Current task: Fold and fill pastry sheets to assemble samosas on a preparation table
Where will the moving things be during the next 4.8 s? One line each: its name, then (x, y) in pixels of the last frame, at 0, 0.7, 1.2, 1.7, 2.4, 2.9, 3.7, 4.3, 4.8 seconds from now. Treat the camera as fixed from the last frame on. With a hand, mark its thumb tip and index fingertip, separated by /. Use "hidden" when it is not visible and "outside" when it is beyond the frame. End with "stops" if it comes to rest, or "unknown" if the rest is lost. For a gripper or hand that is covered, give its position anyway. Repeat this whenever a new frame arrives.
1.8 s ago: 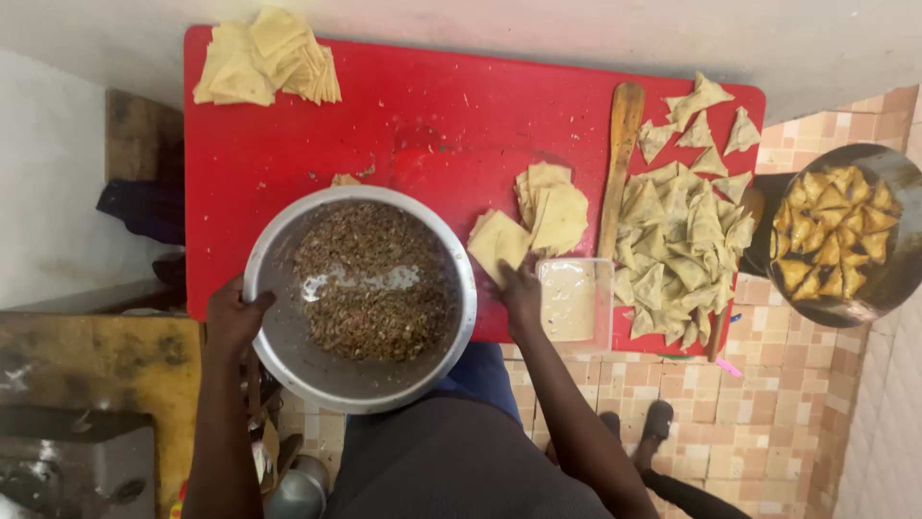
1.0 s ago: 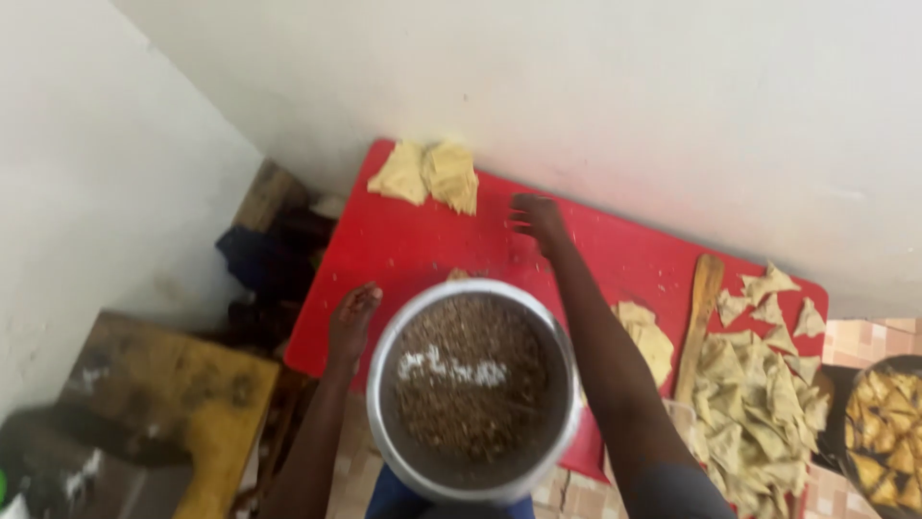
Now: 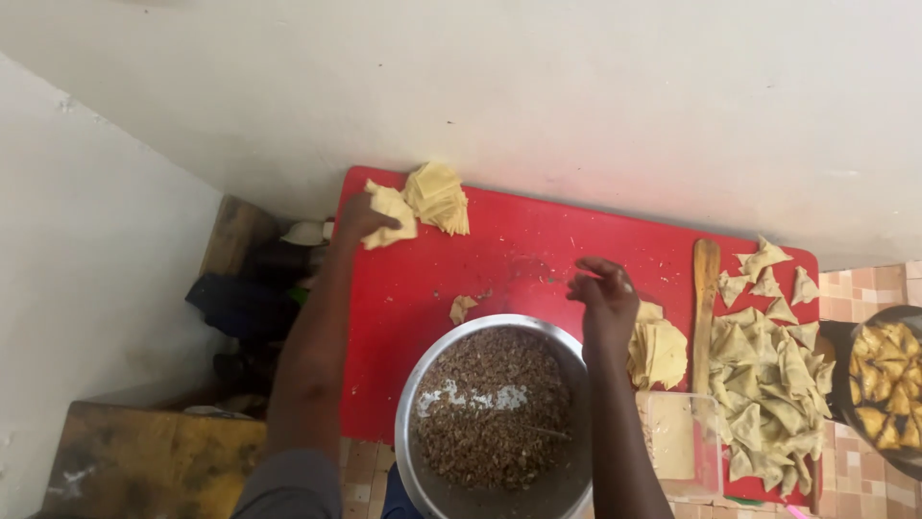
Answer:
stack of pastry sheets: (388, 216) (548, 343) (566, 387) (580, 388) (588, 385) (599, 391) (594, 399) (591, 381) (596, 368)
left hand: (408, 231)/(378, 201) (544, 326)/(532, 260) (560, 411)/(564, 349) (579, 408)/(585, 342) (553, 414)/(581, 344) (563, 422)/(604, 346) (581, 424)/(609, 349) (569, 400)/(578, 326) (585, 390)/(584, 332)
right hand: (579, 278)/(584, 262) (546, 355)/(551, 316) (580, 387)/(602, 349) (610, 373)/(613, 369) (629, 390)/(630, 391) (640, 392)/(639, 392) (661, 389)/(660, 386) (658, 403)/(663, 406) (632, 415)/(644, 416)

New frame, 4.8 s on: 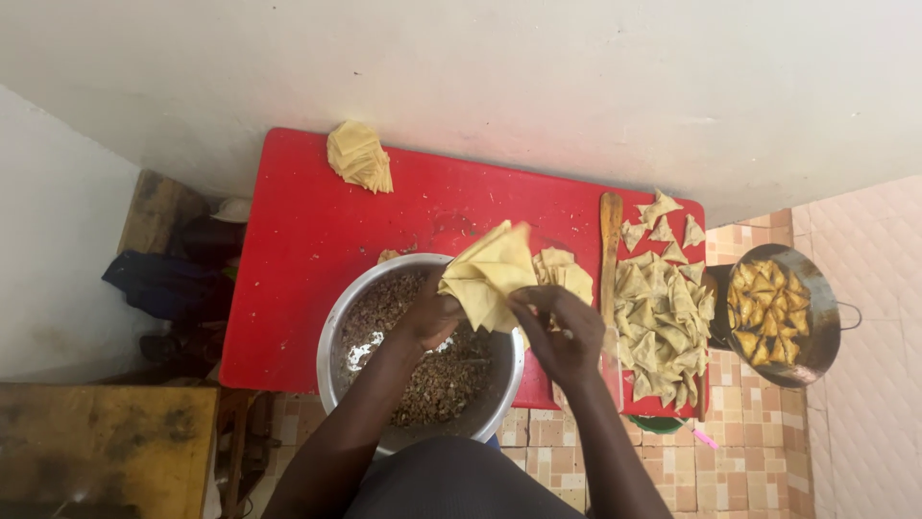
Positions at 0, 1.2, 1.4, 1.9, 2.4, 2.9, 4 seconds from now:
stack of pastry sheets: (488, 277) (489, 301) (491, 304) (492, 305) (489, 286) (486, 298) (488, 302)
left hand: (487, 306)/(487, 257) (469, 335)/(500, 263) (466, 333)/(501, 263) (463, 334)/(489, 270) (470, 316)/(478, 253) (471, 325)/(506, 256) (473, 336)/(505, 252)
right hand: (508, 301)/(515, 298) (526, 278)/(526, 266) (527, 275)/(528, 273) (533, 282)/(533, 290) (523, 301)/(523, 305) (533, 276)/(535, 277) (524, 275)/(524, 277)

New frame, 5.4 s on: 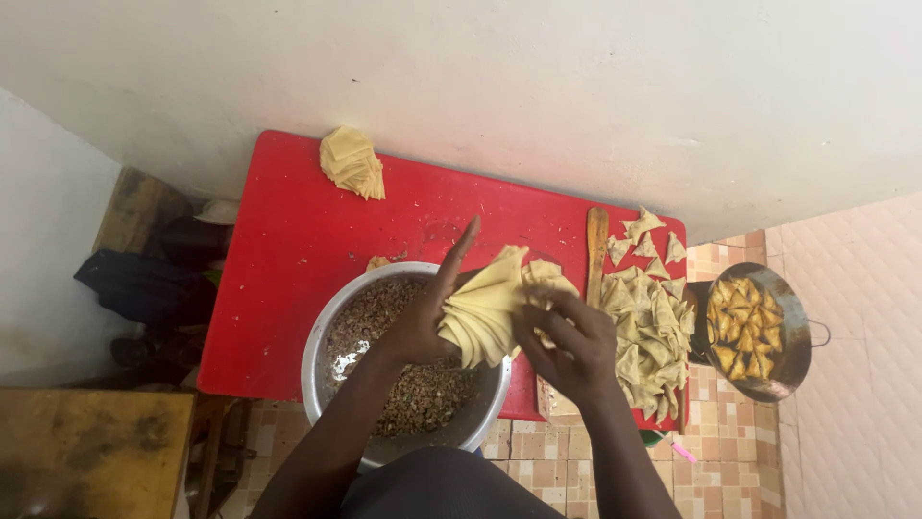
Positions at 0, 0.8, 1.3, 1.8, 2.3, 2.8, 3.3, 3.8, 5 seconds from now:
stack of pastry sheets: (484, 308) (482, 309) (486, 330) (484, 334) (495, 333) (491, 322) (497, 323) (503, 346) (516, 320)
left hand: (470, 354)/(469, 221) (486, 378)/(495, 238) (489, 378)/(513, 253) (486, 378)/(506, 244) (491, 380)/(511, 249) (490, 379)/(496, 233) (496, 377)/(504, 239) (500, 392)/(525, 263) (509, 276)/(504, 256)
right hand: (511, 314)/(513, 312) (520, 321)/(518, 319) (537, 302)/(523, 294) (536, 303)/(532, 313) (533, 309)/(536, 306) (538, 323)/(532, 323) (537, 323)/(538, 322) (523, 341)/(529, 330) (505, 320)/(524, 324)

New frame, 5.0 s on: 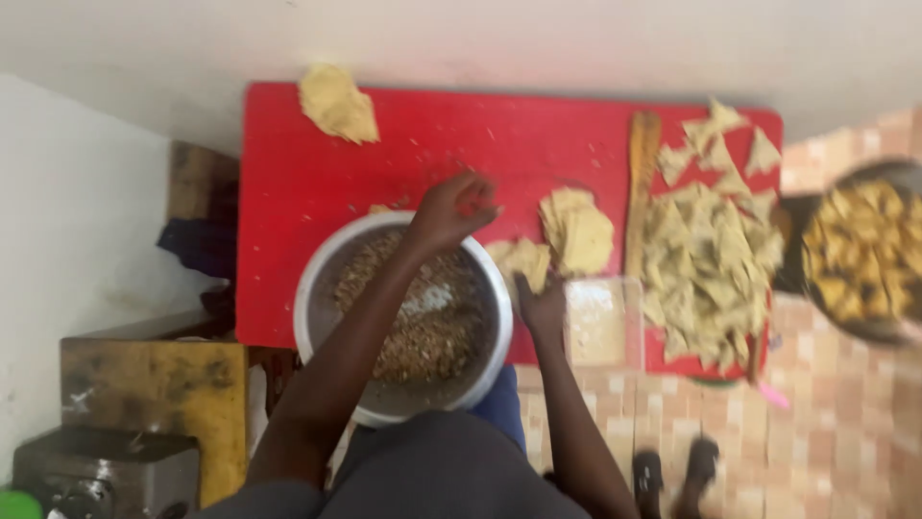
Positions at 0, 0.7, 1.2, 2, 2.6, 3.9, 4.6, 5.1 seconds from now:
stack of pastry sheets: (336, 101) (336, 97) (355, 103) (390, 169) (401, 228) (409, 249) (408, 262) (415, 268)
left hand: (497, 217)/(492, 193) (345, 136)/(330, 86) (340, 108)/(332, 66) (353, 198)/(342, 166) (410, 265)/(410, 229) (403, 281)/(412, 233) (415, 293)/(433, 232) (408, 294)/(432, 244)
right hand: (512, 264)/(541, 265) (438, 177)/(445, 154) (410, 190)/(412, 175) (390, 187)/(427, 166) (389, 242)/(386, 185) (402, 273)/(393, 260) (410, 249)/(404, 240) (418, 245)/(406, 246)

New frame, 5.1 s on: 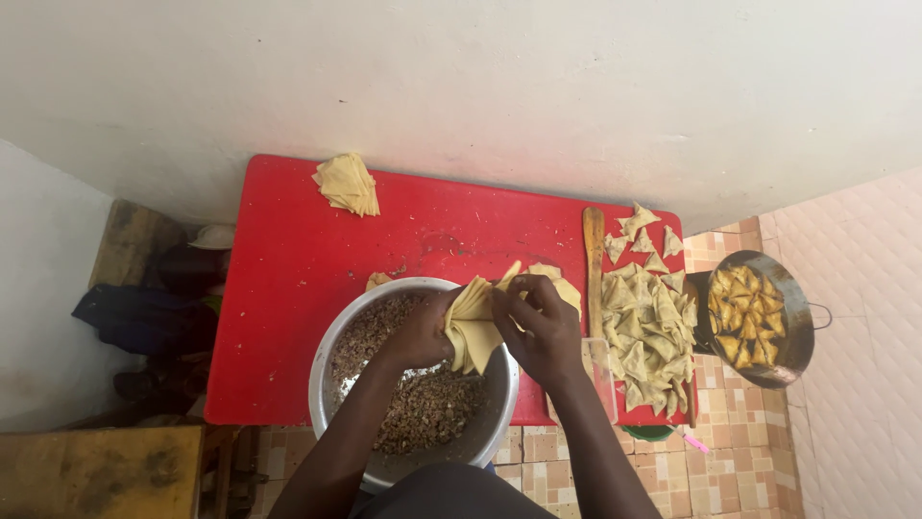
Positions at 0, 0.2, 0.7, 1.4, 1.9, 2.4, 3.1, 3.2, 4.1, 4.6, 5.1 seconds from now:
stack of pastry sheets: (475, 323) (478, 311) (484, 312) (490, 317) (495, 314) (498, 305) (498, 307) (497, 311) (496, 323) (493, 326) (492, 331)
left hand: (466, 348)/(489, 302) (460, 344)/(477, 301) (457, 350)/(493, 298) (466, 347)/(510, 283) (497, 351)/(513, 272) (495, 351)/(500, 271) (495, 341)/(498, 272) (495, 349)/(501, 273) (483, 361)/(499, 287) (482, 359)/(495, 291) (476, 364)/(493, 296)
right hand: (500, 300)/(494, 301) (491, 333)/(491, 330) (493, 339)/(486, 335) (503, 319)/(502, 313) (539, 299)/(533, 303) (528, 324)/(528, 323) (546, 305)/(539, 318) (543, 304)/(540, 317) (546, 298)/(541, 298) (544, 297)/(542, 291) (534, 306)/(530, 305)

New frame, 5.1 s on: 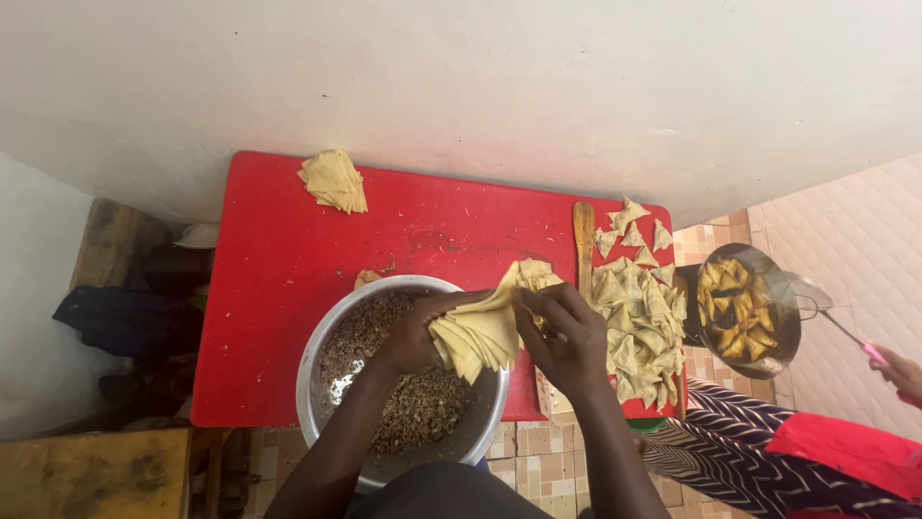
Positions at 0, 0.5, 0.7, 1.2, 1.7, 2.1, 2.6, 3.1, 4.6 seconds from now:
stack of pastry sheets: (480, 330) (482, 335) (483, 333) (481, 334) (480, 350) (529, 385) (565, 345) (514, 326) (503, 322)
left hand: (464, 363)/(481, 294) (468, 369)/(484, 292) (469, 367)/(483, 289) (472, 363)/(485, 289) (482, 370)/(503, 301) (527, 397)/(521, 354) (545, 341)/(533, 297) (496, 341)/(485, 318) (349, 175)/(311, 153)
right hand: (522, 305)/(518, 304) (522, 304)/(516, 289) (523, 309)/(520, 314) (513, 326)/(517, 322) (520, 333)/(522, 322) (528, 399)/(524, 381) (562, 357)/(570, 344) (508, 338)/(527, 340) (559, 332)/(570, 312)

